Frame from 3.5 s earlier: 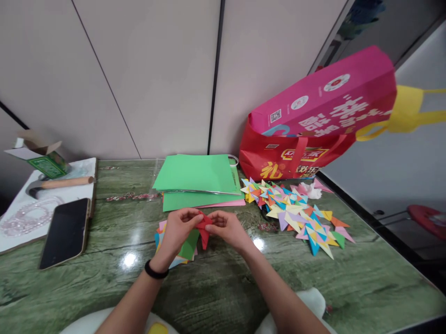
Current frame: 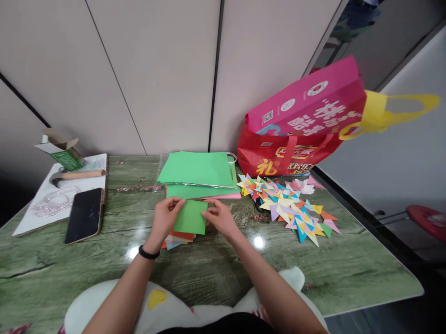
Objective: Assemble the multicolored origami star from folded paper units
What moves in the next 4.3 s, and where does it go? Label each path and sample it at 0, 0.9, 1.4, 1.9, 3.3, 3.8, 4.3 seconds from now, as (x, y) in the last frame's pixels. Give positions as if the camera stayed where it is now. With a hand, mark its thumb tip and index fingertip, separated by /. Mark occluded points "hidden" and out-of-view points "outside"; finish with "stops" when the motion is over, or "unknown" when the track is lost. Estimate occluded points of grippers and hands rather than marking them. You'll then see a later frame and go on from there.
small green paper square: (190, 217) (196, 210) (196, 208) (199, 206) stops
left hand: (188, 200)/(185, 203) (196, 208)/(194, 202) (196, 209)/(195, 203) (203, 214)/(200, 203) (200, 208)/(197, 201) (199, 207)/(196, 197) (200, 207)/(196, 201)
right hand: (202, 212)/(205, 203) (197, 218)/(198, 208) (196, 219)/(199, 210) (203, 208)/(210, 198) (202, 209)/(205, 202) stops

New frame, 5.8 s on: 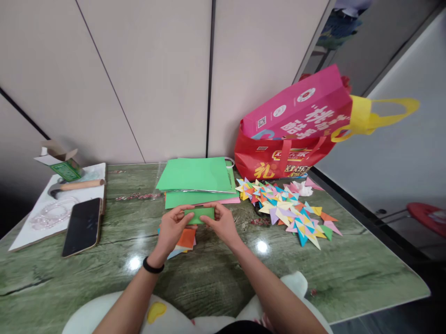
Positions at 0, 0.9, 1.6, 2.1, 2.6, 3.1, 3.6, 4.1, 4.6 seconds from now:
left hand: (197, 214)/(194, 208) (196, 212)/(193, 208) (197, 215)/(195, 210) (198, 215)/(196, 210) (198, 215)/(196, 211) (201, 219)/(199, 213) (203, 219)/(200, 217) (199, 217)/(196, 213) (198, 217)/(195, 211)

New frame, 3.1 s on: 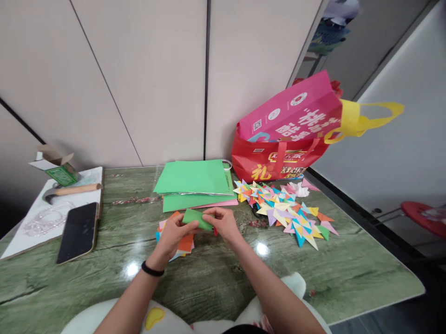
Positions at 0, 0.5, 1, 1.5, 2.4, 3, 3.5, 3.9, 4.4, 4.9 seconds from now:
left hand: (200, 222)/(197, 216) (201, 222)/(198, 220) (197, 220)/(194, 216) (196, 220)/(193, 214) (196, 220)/(194, 214) (194, 219)/(195, 215) (194, 218)/(196, 215) (192, 216)/(193, 213) (190, 215)/(190, 211) (194, 217)/(193, 208)
right hand: (203, 217)/(203, 215) (202, 216)/(203, 215) (202, 216)/(204, 215) (202, 218)/(204, 216) (201, 221)/(202, 220) (197, 228)/(199, 211) (196, 227)/(199, 220) (199, 225)/(202, 219) (206, 218)/(208, 210) (200, 226)/(203, 210)

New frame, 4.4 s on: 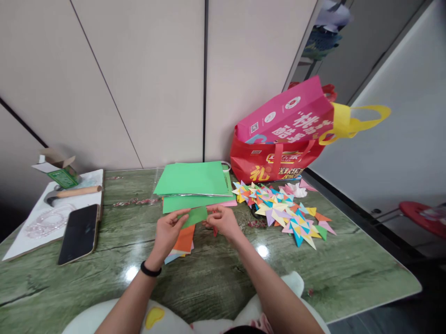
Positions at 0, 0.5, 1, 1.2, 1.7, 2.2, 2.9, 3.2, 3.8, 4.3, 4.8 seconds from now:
small green paper square: (195, 216) (197, 220) (196, 218) (198, 216) (204, 209) (201, 213) (203, 216) (202, 215) (195, 215) (198, 216) (201, 212)
left hand: (190, 215)/(190, 212) (194, 217)/(193, 209) (199, 226)/(194, 212) (196, 224)/(189, 212) (184, 211)/(182, 212) (191, 211)/(194, 221) (197, 217)/(196, 218) (200, 222)/(198, 219) (193, 219)/(194, 216) (196, 219)/(196, 214) (198, 222)/(196, 215)
right hand: (206, 219)/(207, 211) (200, 227)/(203, 210) (199, 226)/(200, 212) (200, 224)/(202, 211) (207, 216)/(210, 206) (207, 218)/(206, 208) (209, 218)/(207, 209) (208, 217)/(206, 211) (193, 231)/(193, 229) (198, 220)/(199, 224) (200, 217)/(202, 220)

